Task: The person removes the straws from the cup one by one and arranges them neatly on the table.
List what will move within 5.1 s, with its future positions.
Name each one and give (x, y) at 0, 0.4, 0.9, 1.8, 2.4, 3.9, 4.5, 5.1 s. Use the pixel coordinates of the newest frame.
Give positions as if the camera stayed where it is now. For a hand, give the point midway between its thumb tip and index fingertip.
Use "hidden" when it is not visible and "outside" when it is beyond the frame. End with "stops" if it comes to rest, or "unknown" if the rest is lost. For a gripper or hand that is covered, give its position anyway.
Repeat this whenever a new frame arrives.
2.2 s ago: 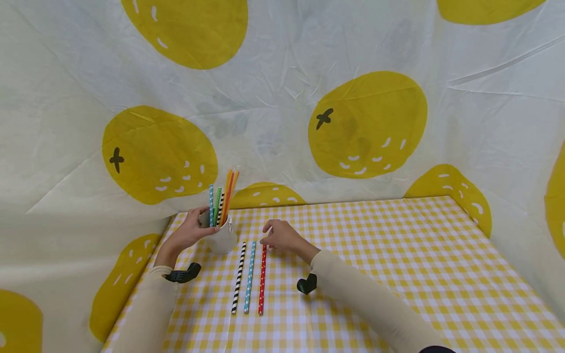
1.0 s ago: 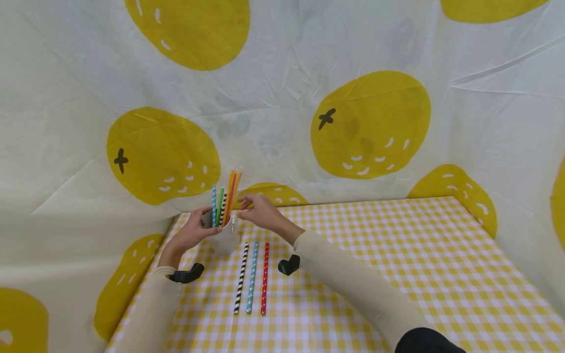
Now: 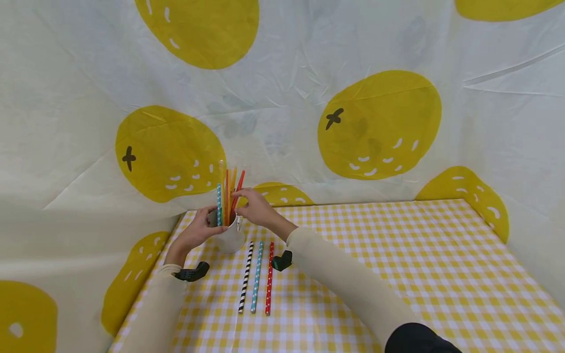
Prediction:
light blue patterned straw: hidden hidden hidden hidden hidden (238, 185) (243, 163) (265, 157)
right hand: (237, 203) (235, 205) (233, 205) (241, 209) (241, 208) (246, 178) (252, 157) (266, 144)

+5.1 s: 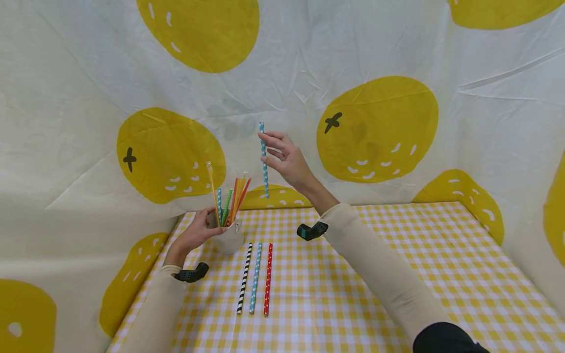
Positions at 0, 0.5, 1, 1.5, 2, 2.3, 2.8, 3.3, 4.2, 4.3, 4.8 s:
light blue patterned straw: (264, 160) (268, 178) (277, 196) (287, 215) (291, 232) (290, 242) (287, 260) (284, 271) (280, 279) stops
right hand: (266, 147) (273, 158) (279, 176) (287, 196) (291, 213) (290, 224) (285, 242) (283, 254) (281, 263) stops

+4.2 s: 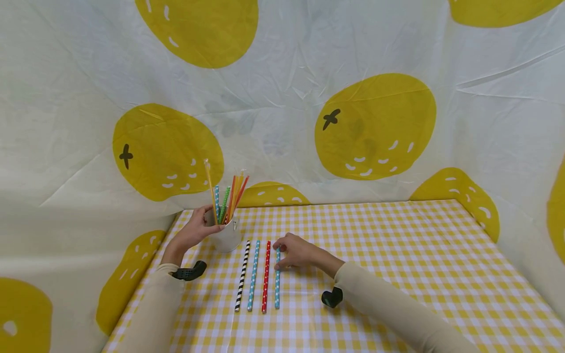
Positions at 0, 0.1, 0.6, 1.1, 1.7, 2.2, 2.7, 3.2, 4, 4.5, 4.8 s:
right hand: (278, 260) (278, 259) (278, 261) (278, 259) (278, 260) (277, 259) (277, 259) (276, 243) (254, 215) (246, 204) (241, 204)

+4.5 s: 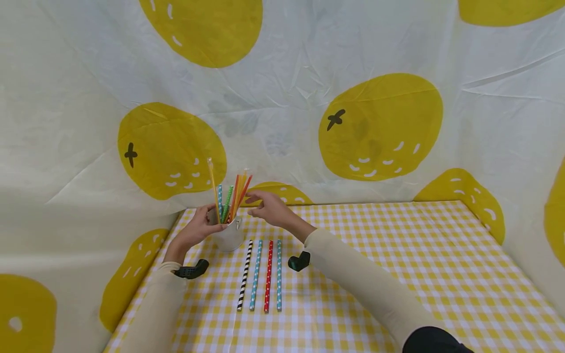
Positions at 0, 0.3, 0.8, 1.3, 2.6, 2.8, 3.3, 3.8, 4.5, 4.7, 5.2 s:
black and white striped straw: hidden (228, 211) (228, 211) (228, 211) (229, 202) (228, 198) (226, 189) (235, 188) (268, 198) (275, 205) (287, 226)
right hand: (250, 204) (245, 203) (236, 203) (234, 202) (241, 185) (239, 180) (239, 170) (247, 164) (270, 171) (276, 176) (286, 192)

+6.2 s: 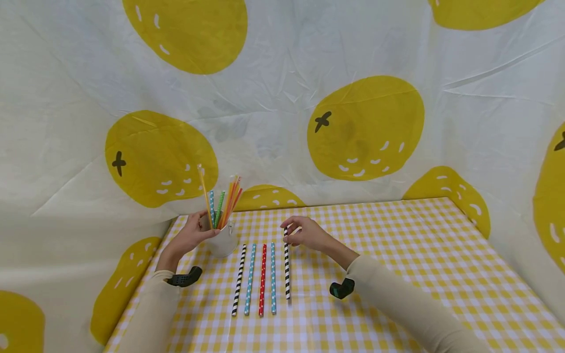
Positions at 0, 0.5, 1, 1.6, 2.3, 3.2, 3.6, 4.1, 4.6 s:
black and white striped straw: (287, 263) (286, 274) stops
right hand: (286, 235) (286, 247) (286, 252) (286, 253) (287, 254) (286, 254) (287, 254) (286, 254) (285, 247)

